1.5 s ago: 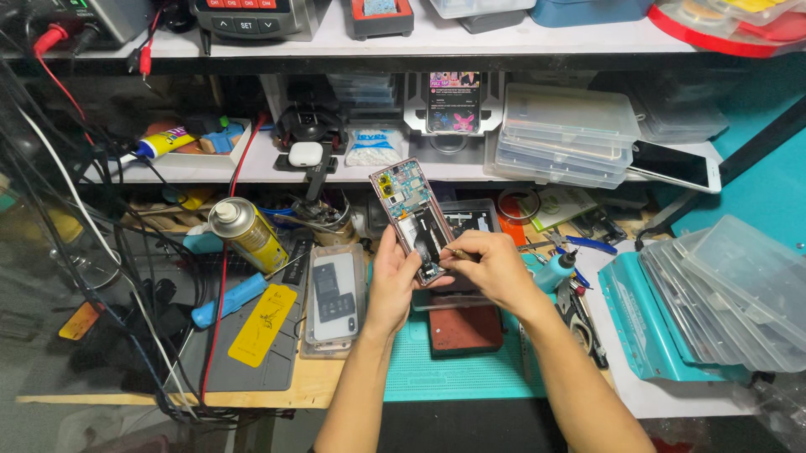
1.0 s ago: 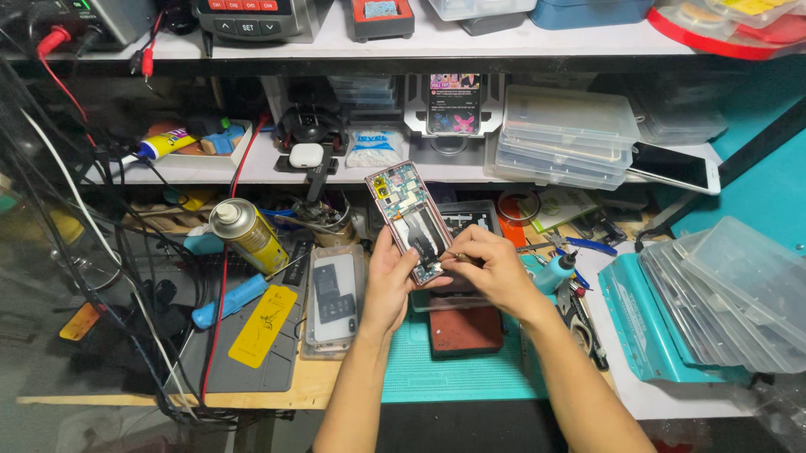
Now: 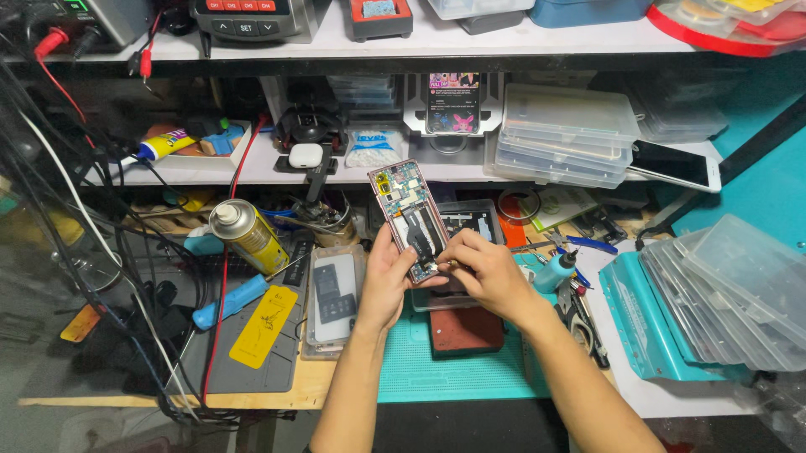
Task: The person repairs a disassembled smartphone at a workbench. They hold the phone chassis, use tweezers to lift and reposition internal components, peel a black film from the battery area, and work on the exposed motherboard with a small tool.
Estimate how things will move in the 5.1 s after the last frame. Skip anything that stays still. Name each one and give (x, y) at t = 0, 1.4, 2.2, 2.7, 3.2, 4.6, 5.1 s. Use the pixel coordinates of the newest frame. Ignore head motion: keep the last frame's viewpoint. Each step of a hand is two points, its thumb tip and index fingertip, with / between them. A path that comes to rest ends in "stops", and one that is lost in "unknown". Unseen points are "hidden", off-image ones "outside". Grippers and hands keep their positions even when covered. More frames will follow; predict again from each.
opened smartphone chassis: (411, 220) (427, 224) (416, 224) (416, 221) (412, 221) (429, 210) (420, 213)
metal tweezers: (456, 264) (472, 256) (463, 256) (465, 252) (465, 246) (475, 238) (460, 245)
left hand: (413, 245)/(411, 214) (429, 248)/(431, 219) (419, 247)/(421, 218) (423, 246)/(421, 213) (419, 247)/(415, 215) (434, 237)/(432, 207) (422, 239)/(422, 209)
right hand: (450, 268)/(444, 260) (452, 268)/(457, 258) (442, 267)/(449, 260) (444, 263)/(454, 260) (447, 253)/(454, 252) (456, 247)/(464, 240) (443, 256)/(453, 252)

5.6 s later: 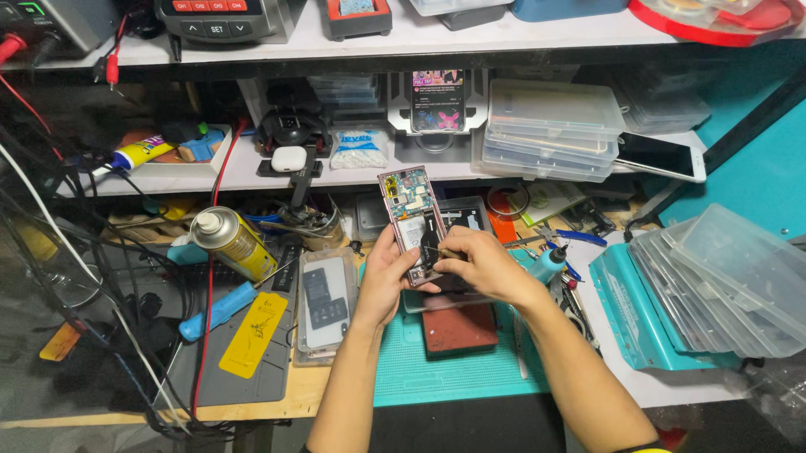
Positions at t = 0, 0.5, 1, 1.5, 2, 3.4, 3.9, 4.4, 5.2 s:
opened smartphone chassis: (414, 225) (411, 227) (400, 221) (402, 222) (389, 236) (413, 219) (356, 225) (356, 235) (366, 231)
metal tweezers: (453, 254) (453, 251) (451, 256) (460, 252) (456, 244) (498, 251) (479, 237) (480, 232) (494, 227)
left hand: (415, 249)/(414, 217) (412, 250)/(413, 220) (403, 250)/(402, 220) (411, 248)/(410, 229) (408, 248)/(410, 236) (446, 223)/(440, 215) (390, 227)/(385, 218) (387, 233)/(384, 226) (398, 233)/(392, 224)
right hand: (437, 267)/(445, 259) (432, 272)/(442, 258) (429, 265)/(430, 265) (433, 262)/(433, 258) (435, 255)/(439, 258) (488, 270)/(495, 255) (451, 237)/(454, 227) (447, 237)/(449, 218) (470, 229)/(470, 227)

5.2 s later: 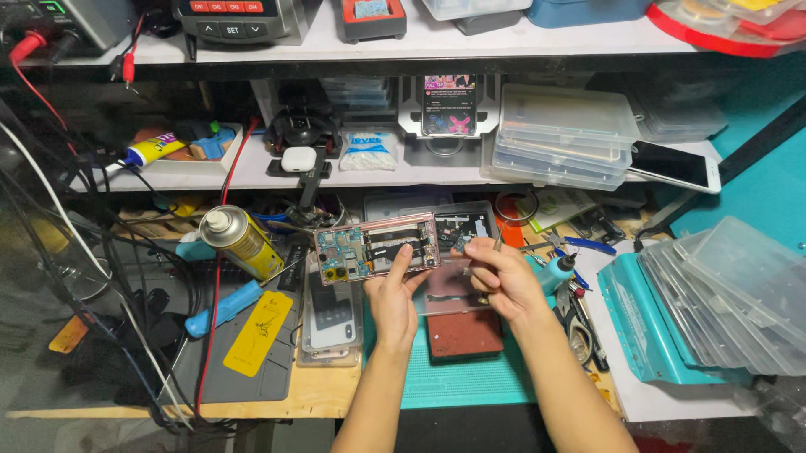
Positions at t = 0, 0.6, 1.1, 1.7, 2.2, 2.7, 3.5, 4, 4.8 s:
metal tweezers: (496, 248) (496, 256) (499, 248) (483, 248) (475, 249) (470, 248) (467, 248) (474, 252) (477, 259)
small teal circuit board: (461, 243) (464, 242) (465, 243) (445, 252) stops
left hand: (406, 251)/(401, 242) (407, 249)/(403, 238) (406, 251)/(407, 240) (412, 253)/(407, 237) (394, 250)/(403, 235) (393, 249)/(406, 239) (394, 249)/(403, 235) (431, 263)/(432, 251) (434, 263)/(429, 245)
right hand: (473, 249)/(473, 247) (477, 246)/(483, 250) (468, 249)/(468, 243) (451, 254)/(453, 245) (445, 257)/(447, 251) (441, 253)/(444, 249) (440, 254)/(442, 249) (447, 257)/(450, 257) (447, 262)/(450, 259)

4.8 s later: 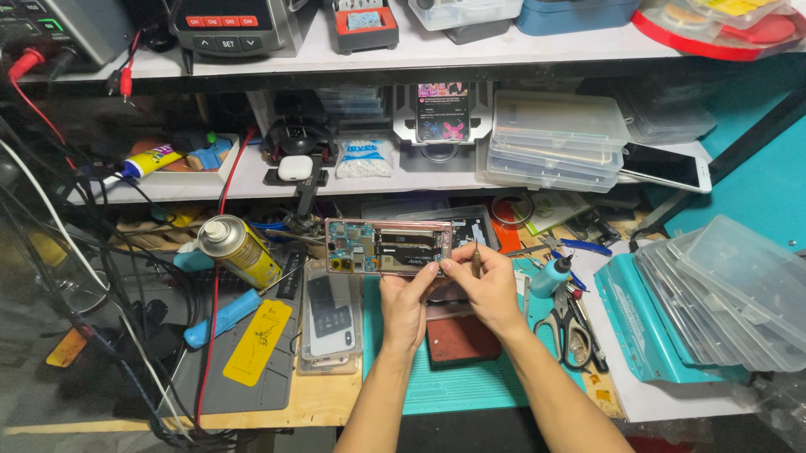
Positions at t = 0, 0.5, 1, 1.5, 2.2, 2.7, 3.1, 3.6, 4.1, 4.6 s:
opened smartphone chassis: (389, 247) (387, 248) (381, 251) (385, 241) (401, 236) (448, 248) (459, 256) (457, 262) (461, 264) (466, 265)
metal tweezers: (476, 260) (473, 263) (470, 266) (474, 262) (478, 262) (500, 242) (500, 244) (496, 250) (495, 250) (503, 252)
small teal circuit board: (441, 255) (439, 255) (436, 259) (437, 255) (452, 256) (475, 300) (473, 308) (460, 310) hidden hidden
left hand: (433, 266)/(429, 248) (430, 264)/(426, 248) (427, 268)/(418, 256) (429, 265)/(430, 252) (444, 271)/(443, 260) (462, 307)/(466, 284) (462, 317)/(465, 284) (460, 279)/(460, 257) (462, 283)/(457, 257) (468, 286)/(465, 262)
right hand: (446, 265)/(449, 262) (444, 266)/(446, 264) (440, 272)/(443, 270) (445, 265)/(443, 260) (452, 265)/(455, 270) (470, 253)/(466, 235) (465, 257)/(469, 247) (462, 260)/(461, 248) (463, 261)/(464, 255) (467, 261)/(469, 257)

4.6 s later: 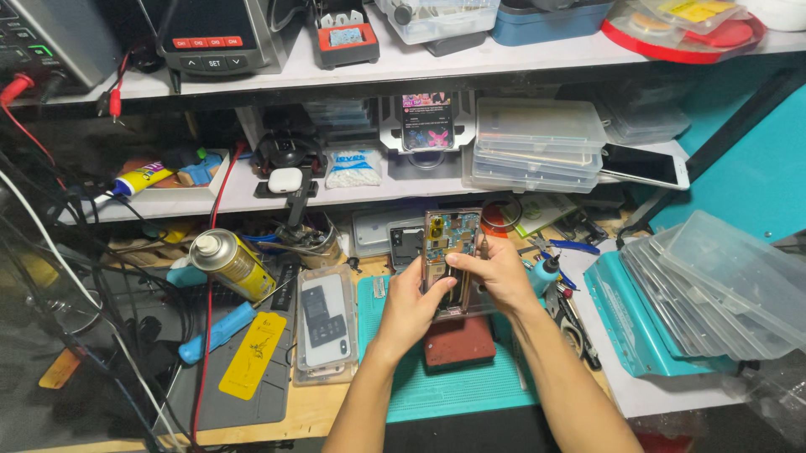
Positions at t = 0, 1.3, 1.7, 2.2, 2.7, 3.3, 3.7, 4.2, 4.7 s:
opened smartphone chassis: (450, 262) (402, 239) (388, 247) (355, 248) (360, 252) (402, 257) (413, 262) (394, 262) (390, 258)
metal tweezers: (485, 248) (473, 270) (455, 271) (491, 258) (459, 288) (512, 250) (473, 269) (447, 276) (440, 283)
small teal circuit board: hidden (435, 281) (426, 284) (397, 274) (401, 282) (428, 303) (431, 313) hidden hidden
left hand: (452, 281)/(449, 259) (402, 241)/(385, 228) (389, 253)/(375, 239) (352, 256)/(334, 239) (344, 263)/(342, 243) (384, 261)/(390, 243) (396, 269)/(399, 246) (379, 272)/(380, 248) (381, 272)/(376, 247)
right hand: (451, 258)/(453, 254) (448, 278)/(446, 273) (428, 277)/(428, 273) (465, 263)/(464, 260) (461, 302)/(466, 299) (486, 257)/(488, 257) (443, 281)/(444, 271) (417, 290)/(418, 281) (412, 299)/(413, 292)

